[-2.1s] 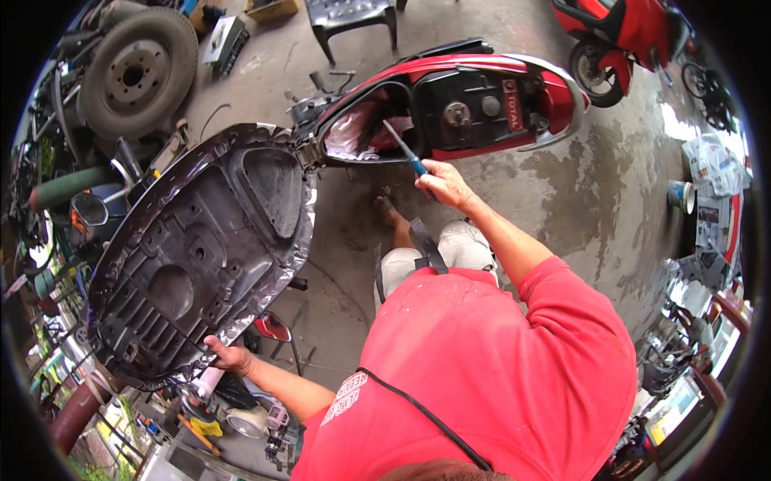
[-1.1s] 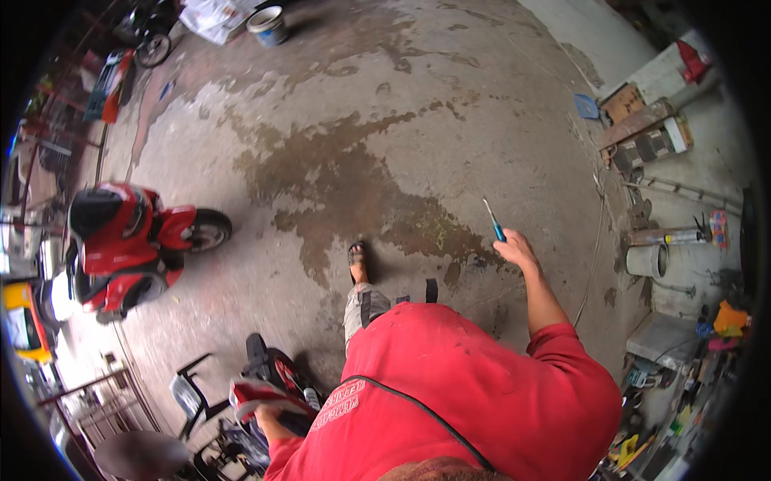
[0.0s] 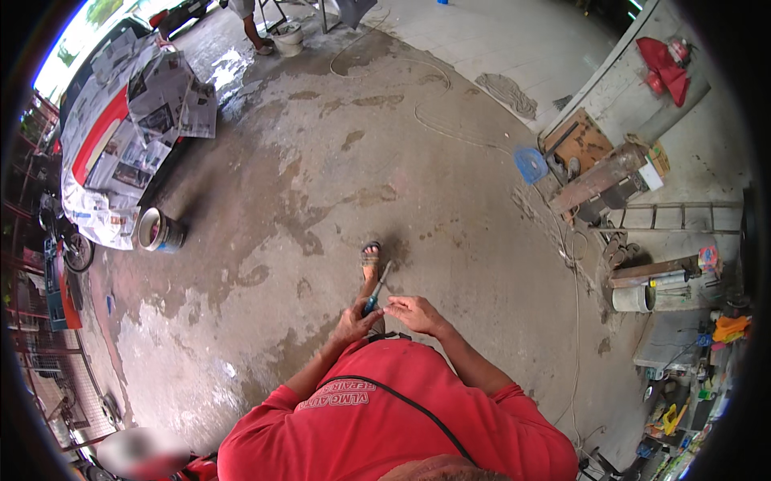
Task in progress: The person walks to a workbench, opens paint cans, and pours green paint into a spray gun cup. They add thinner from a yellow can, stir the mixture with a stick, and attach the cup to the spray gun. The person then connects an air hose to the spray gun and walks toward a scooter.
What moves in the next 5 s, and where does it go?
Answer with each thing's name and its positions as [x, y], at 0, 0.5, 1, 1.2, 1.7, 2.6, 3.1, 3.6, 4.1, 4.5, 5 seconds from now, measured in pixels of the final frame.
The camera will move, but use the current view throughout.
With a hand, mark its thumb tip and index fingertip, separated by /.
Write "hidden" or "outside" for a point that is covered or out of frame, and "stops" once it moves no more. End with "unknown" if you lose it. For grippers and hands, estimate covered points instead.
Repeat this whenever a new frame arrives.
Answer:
blue-handled screwdriver: [376, 292] [453, 126] [470, 76] [476, 56] [481, 33] [477, 19] [502, 4] [503, 5] outside [522, 0] outside
left hand: [381, 310]/[375, 307] [441, 132]/[436, 127] [464, 82]/[457, 84] [473, 58]/[468, 60] [481, 32]/[477, 34] [475, 19]/[473, 20] [504, 5]/[503, 6] [505, 5]/[502, 5] outside [525, 1]/[523, 2] outside
right hand: [387, 306]/[388, 303] [479, 122]/[473, 125] [477, 66]/[476, 72] [485, 51]/[490, 60] [523, 45]/[522, 50] [532, 34]/[531, 38] [539, 38]/[538, 40] [542, 5]/[542, 8] [550, 6]/[550, 9] outside/[559, 1] outside

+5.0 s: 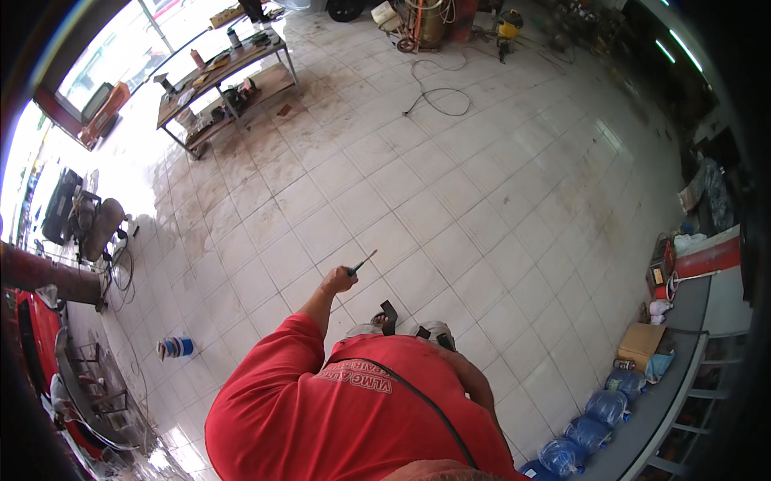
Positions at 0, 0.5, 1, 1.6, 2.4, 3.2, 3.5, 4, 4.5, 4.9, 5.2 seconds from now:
blue-handled screwdriver: [359, 266] [412, 211] [452, 171] [466, 145] [457, 84] [483, 77] [527, 66] [561, 64] [571, 63] [597, 62] [592, 64]
left hand: [358, 277]/[351, 279] [379, 266]/[371, 267] [453, 181]/[448, 185] [473, 151]/[471, 157] [463, 89]/[457, 94] [490, 81]/[485, 85] [529, 66]/[524, 66] [565, 68]/[561, 69] [572, 66]/[569, 62] [598, 63]/[595, 63] [592, 65]/[590, 62]
right hand: [433, 365]/[422, 349] [511, 286]/[503, 266] [560, 195]/[554, 182] [550, 161]/[548, 161] [532, 110]/[531, 114] [585, 114]/[584, 119] [574, 139]/[573, 141] [586, 124]/[585, 126] [611, 105]/[610, 107] [609, 106]/[607, 106] [621, 101]/[621, 101]

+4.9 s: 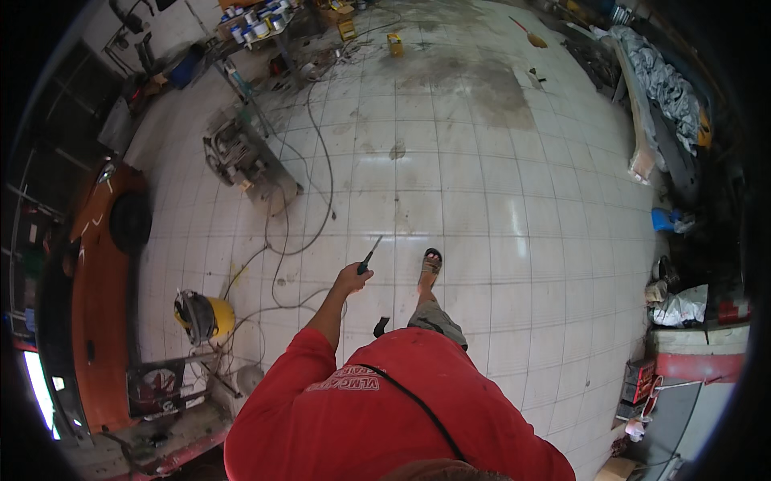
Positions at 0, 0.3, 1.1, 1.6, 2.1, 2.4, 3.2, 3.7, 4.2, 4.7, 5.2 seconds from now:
blue-handled screwdriver: [367, 257] [362, 267] [396, 57] [385, 67] [391, 29] outside outside [414, 1] [408, 3] outside outside
left hand: [372, 274]/[365, 277] [362, 275]/[352, 283] [394, 56]/[391, 67] [390, 67]/[382, 71] [393, 29]/[388, 34] outside/[399, 1] outside outside/[420, 2] [410, 2]/[413, 2] outside outside
right hand: [470, 384]/[465, 383] [491, 258]/[490, 261] [477, 169]/[475, 171] [471, 48]/[471, 51] [462, 44]/[461, 47] [459, 39]/[458, 42] outside outside outside outside outside

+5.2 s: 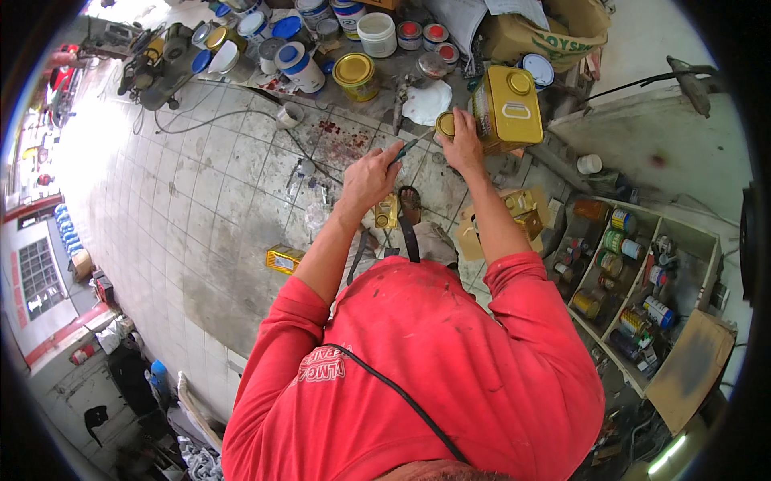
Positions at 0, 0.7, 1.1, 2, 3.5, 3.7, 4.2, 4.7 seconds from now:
blue-handled screwdriver: [407, 147] [411, 130] [413, 131] [411, 136] [319, 123] [320, 109] [321, 100] [328, 105]
left hand: [398, 165]/[399, 145] [395, 144]/[403, 129] [397, 145]/[405, 128] [403, 151]/[404, 133] [316, 140]/[309, 126] [318, 121]/[314, 107] [316, 111]/[316, 101] [326, 113]/[325, 105]
right hand: [439, 136]/[457, 108] [444, 140]/[453, 110] [445, 140]/[452, 110] [442, 138]/[453, 116] [389, 100]/[396, 82] [355, 87]/[351, 55] [357, 90]/[355, 58] [359, 91]/[360, 60]

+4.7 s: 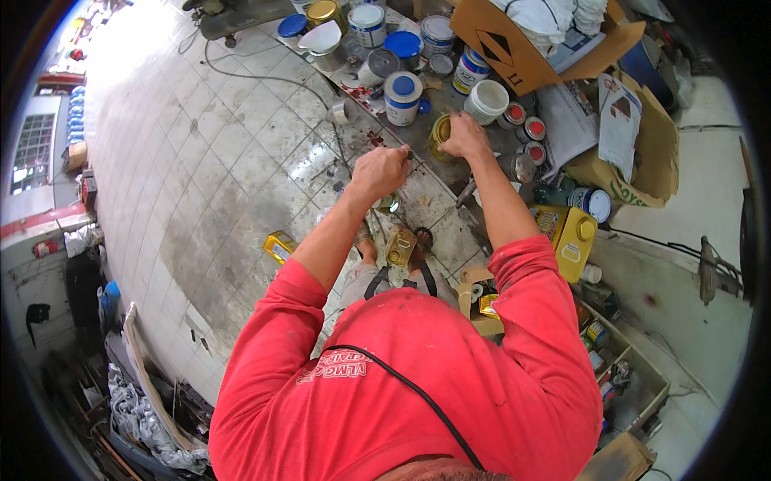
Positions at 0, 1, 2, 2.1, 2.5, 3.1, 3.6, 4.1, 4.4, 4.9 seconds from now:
blue-handled screwdriver: [411, 154] [414, 157] [401, 136] [403, 130] hidden hidden hidden hidden hidden hidden
large gold can lid: [443, 130] [494, 114] [485, 128] stops
left hand: [407, 162]/[406, 151] [404, 170]/[404, 160] [396, 151]/[396, 135] [404, 145]/[403, 127] [363, 222]/[367, 222] [363, 256]/[370, 253] [412, 351]/[414, 346] [456, 380]/[458, 374] [468, 362]/[475, 353] [473, 376]/[474, 373]
right hand: [441, 148]/[454, 116] [505, 106]/[498, 102] [447, 294]/[451, 286] [451, 314]/[457, 308] [395, 365]/[391, 366] [375, 389]/[373, 388] [415, 434]/[415, 428] [440, 419]/[433, 417] [446, 408]/[437, 411] [446, 407]/[440, 411]

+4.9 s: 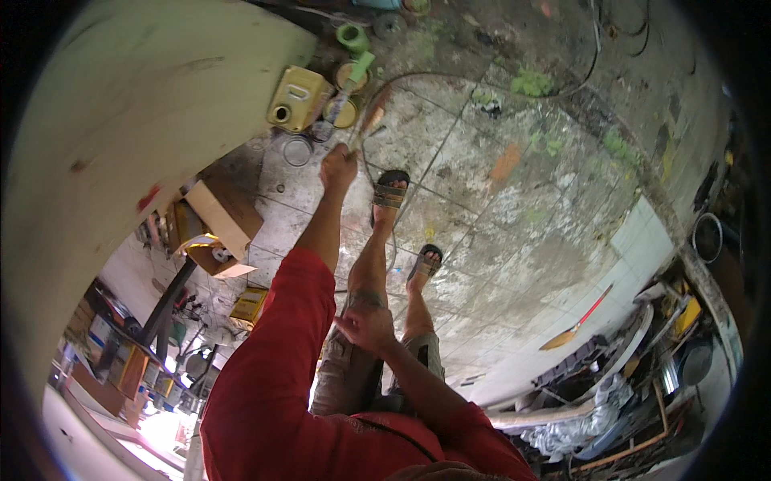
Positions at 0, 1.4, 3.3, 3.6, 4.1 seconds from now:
paint-stained stirring stick: [366, 130] [245, 453] [180, 435] [160, 413] [157, 393]
left hand: [357, 155]/[347, 159] [243, 446]/[243, 440] [181, 428]/[182, 426] [160, 403]/[162, 403] [159, 383]/[160, 383]
right hand: [337, 319]/[353, 322] [262, 430]/[267, 426] [182, 418]/[185, 415] [185, 393]/[186, 385] [180, 387]/[177, 376]

